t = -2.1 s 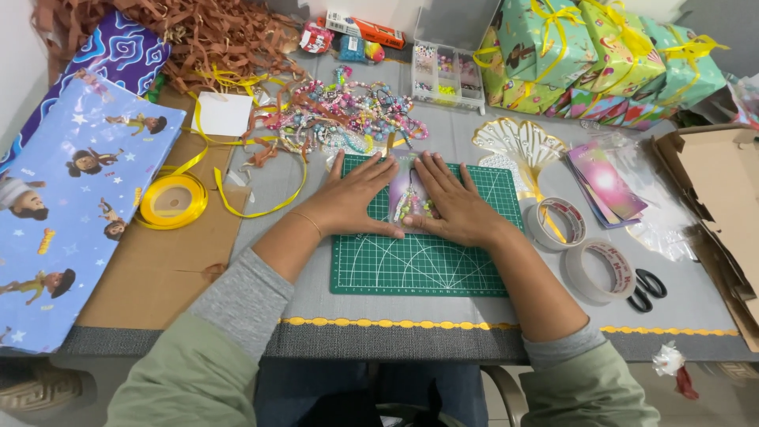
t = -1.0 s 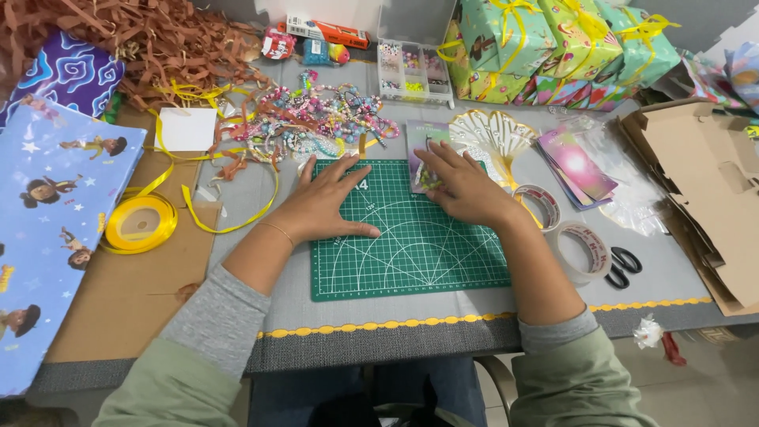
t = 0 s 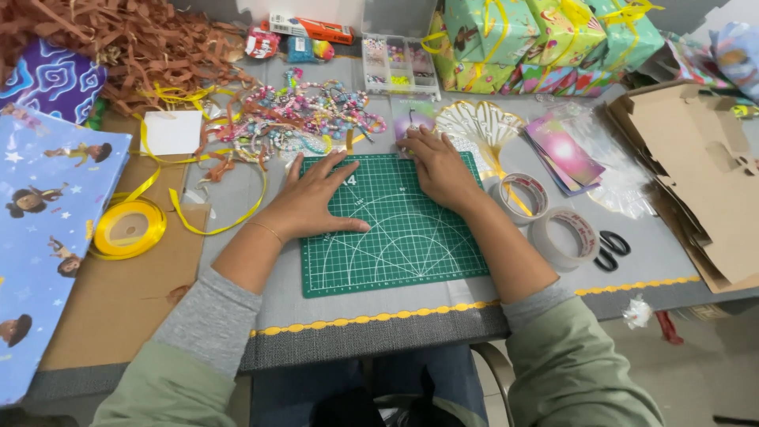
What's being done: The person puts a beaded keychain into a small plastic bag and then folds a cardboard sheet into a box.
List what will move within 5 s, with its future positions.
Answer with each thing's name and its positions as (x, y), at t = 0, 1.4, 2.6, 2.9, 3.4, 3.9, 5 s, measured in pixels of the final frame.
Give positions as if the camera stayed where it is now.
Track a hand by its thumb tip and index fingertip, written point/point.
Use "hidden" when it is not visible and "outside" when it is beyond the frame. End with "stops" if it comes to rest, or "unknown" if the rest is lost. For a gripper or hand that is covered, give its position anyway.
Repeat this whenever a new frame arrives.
brown die-cut cardboard box sheet: (695, 160) (723, 178) (744, 153) outside (598, 131) (375, 292) (365, 291)
left hand: (373, 229)/(357, 166) (363, 234)/(360, 168) (364, 234)/(360, 170) (364, 234)/(360, 170) (355, 190)/(350, 152) (261, 180)/(264, 167) (323, 376)/(320, 364)
right hand: (418, 158)/(397, 144) (715, 221)/(713, 251) outside outside (677, 209)/(653, 186) (346, 403)/(349, 345) (424, 324)/(428, 302)

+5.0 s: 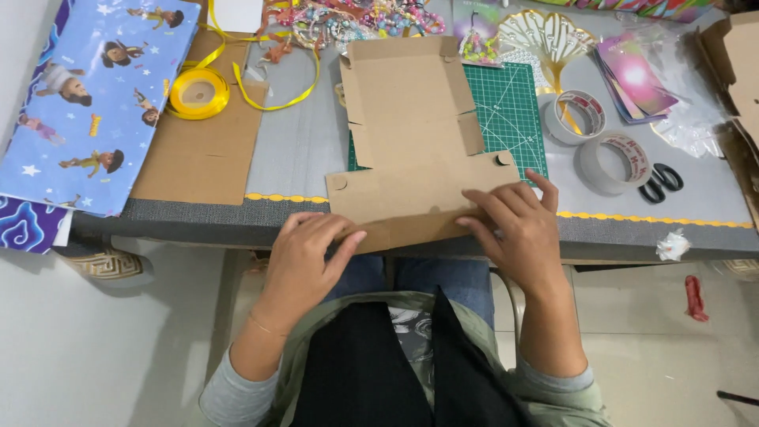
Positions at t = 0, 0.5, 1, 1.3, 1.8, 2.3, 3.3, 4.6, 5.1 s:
left hand: (363, 240)/(360, 233) (355, 217)/(356, 202) (408, 247)/(409, 199) (398, 242)/(398, 192) (395, 223)/(415, 202) (355, 235)/(377, 218) (360, 177)/(333, 147) (403, 179)/(395, 141) (420, 171)/(399, 141)
right hand: (459, 215)/(467, 194) (452, 221)/(451, 181) (424, 245)/(428, 194) (448, 235)/(472, 185) (433, 220)/(420, 203) (505, 239)/(491, 233) (494, 182)/(521, 156) (421, 171)/(408, 136) (460, 148)/(461, 124)

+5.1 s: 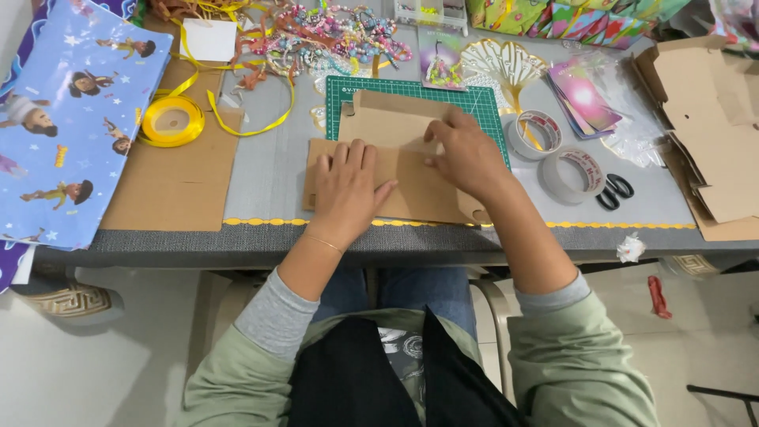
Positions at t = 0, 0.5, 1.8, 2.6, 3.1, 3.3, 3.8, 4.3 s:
left hand: (394, 186)/(373, 158) (396, 188)/(356, 110) (398, 187)/(358, 103) (388, 181)/(348, 122) (400, 177)/(373, 119) (397, 177)/(373, 120) (404, 196)/(384, 143) (387, 179)/(398, 146)
right hand: (431, 163)/(430, 140) (427, 162)/(438, 123) (428, 161)/(450, 111) (428, 161)/(436, 125) (426, 159)/(416, 126) (427, 161)/(416, 128) (412, 140)/(396, 126) (420, 128)/(416, 109)

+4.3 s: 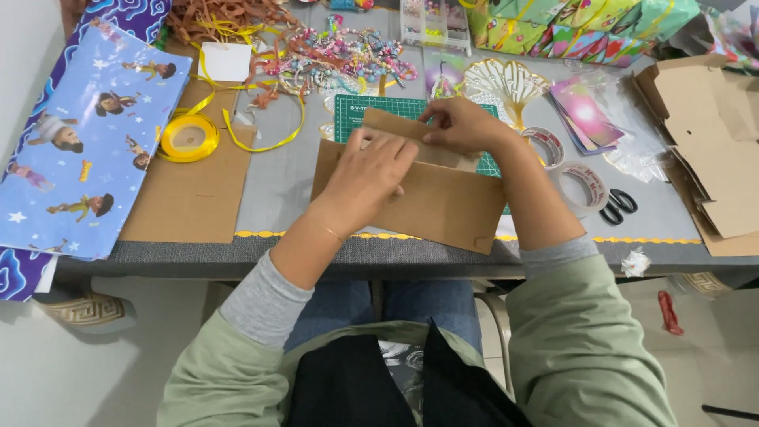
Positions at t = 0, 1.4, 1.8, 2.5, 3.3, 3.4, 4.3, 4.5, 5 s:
brown die-cut cardboard box sheet: (415, 184) (400, 214) (400, 215) (405, 199) (378, 131) (364, 140) (365, 135) stops
left hand: (395, 191)/(405, 160) (383, 258)/(386, 232) (383, 257)/(389, 229) (391, 253)/(391, 218) (291, 113)/(296, 94) (280, 144)/(278, 113) (422, 209)/(412, 152) (418, 221)/(411, 163) (402, 212)/(420, 173)
right hand: (427, 143)/(423, 125) (387, 207)/(388, 193) (373, 185)/(375, 164) (454, 271)/(449, 246) (471, 110)/(471, 118) (462, 103)/(457, 104) (476, 159)/(481, 147) (482, 173)/(470, 156) (481, 165)/(472, 157)

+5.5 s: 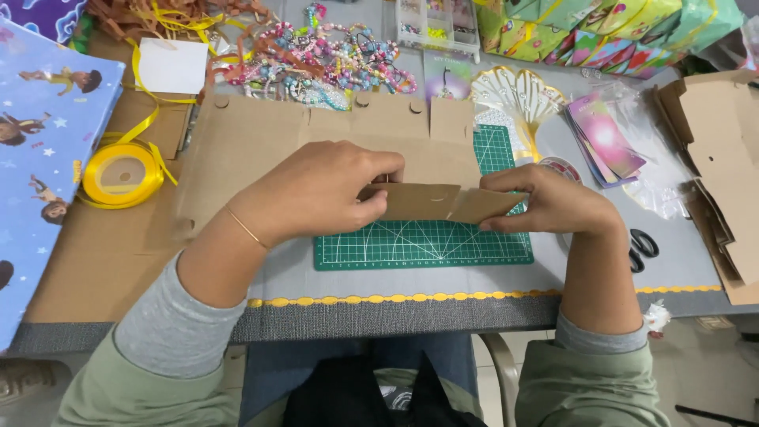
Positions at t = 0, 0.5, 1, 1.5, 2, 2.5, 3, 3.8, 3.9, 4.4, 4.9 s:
brown die-cut cardboard box sheet: (344, 160) (326, 159) (331, 157) (325, 162) (336, 158) (338, 159) (335, 154) (336, 150) (336, 150) (338, 148) (347, 150)
left hand: (375, 196)/(394, 188) (404, 202)/(416, 195) (399, 194)/(415, 184) (438, 185)/(436, 196) (462, 204)/(445, 219) (461, 210)/(440, 224) (459, 207)/(437, 226) (447, 203)/(432, 222) (447, 202)/(432, 221) (450, 200)/(429, 217) (459, 198)/(438, 214)
right hand: (490, 228)/(470, 209) (441, 222)/(445, 214) (487, 208)/(471, 192) (456, 195)/(456, 190) (462, 191)/(460, 189) (457, 193)/(455, 191) (454, 193)/(453, 191) (456, 190)/(450, 198) (454, 191)/(450, 198) (451, 188)/(444, 194) (451, 193)/(442, 196)

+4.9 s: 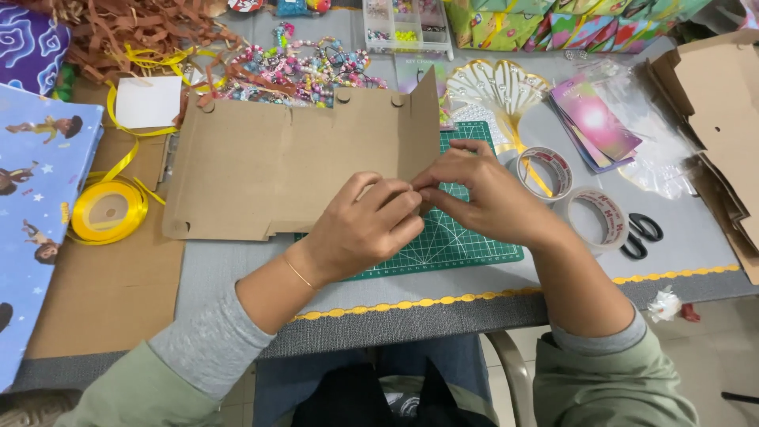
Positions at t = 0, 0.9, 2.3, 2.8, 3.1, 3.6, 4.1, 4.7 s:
brown die-cut cardboard box sheet: (308, 164) (310, 164) (381, 289) (392, 154) (365, 149) (347, 174) (338, 169) (343, 174)
left hand: (425, 200)/(407, 219) (421, 229)/(424, 206) (424, 412)/outside (270, 253)/(279, 265) (196, 150)/(215, 147) (342, 287)/(347, 275) (304, 251)/(301, 242) (316, 243)/(314, 243)
right hand: (420, 195)/(412, 199) (425, 209)/(426, 212) (387, 198)/(372, 183) (467, 101)/(467, 77) (423, 171)/(436, 158) (387, 290)/(372, 249) (358, 260)/(354, 258) (339, 277)/(336, 281)

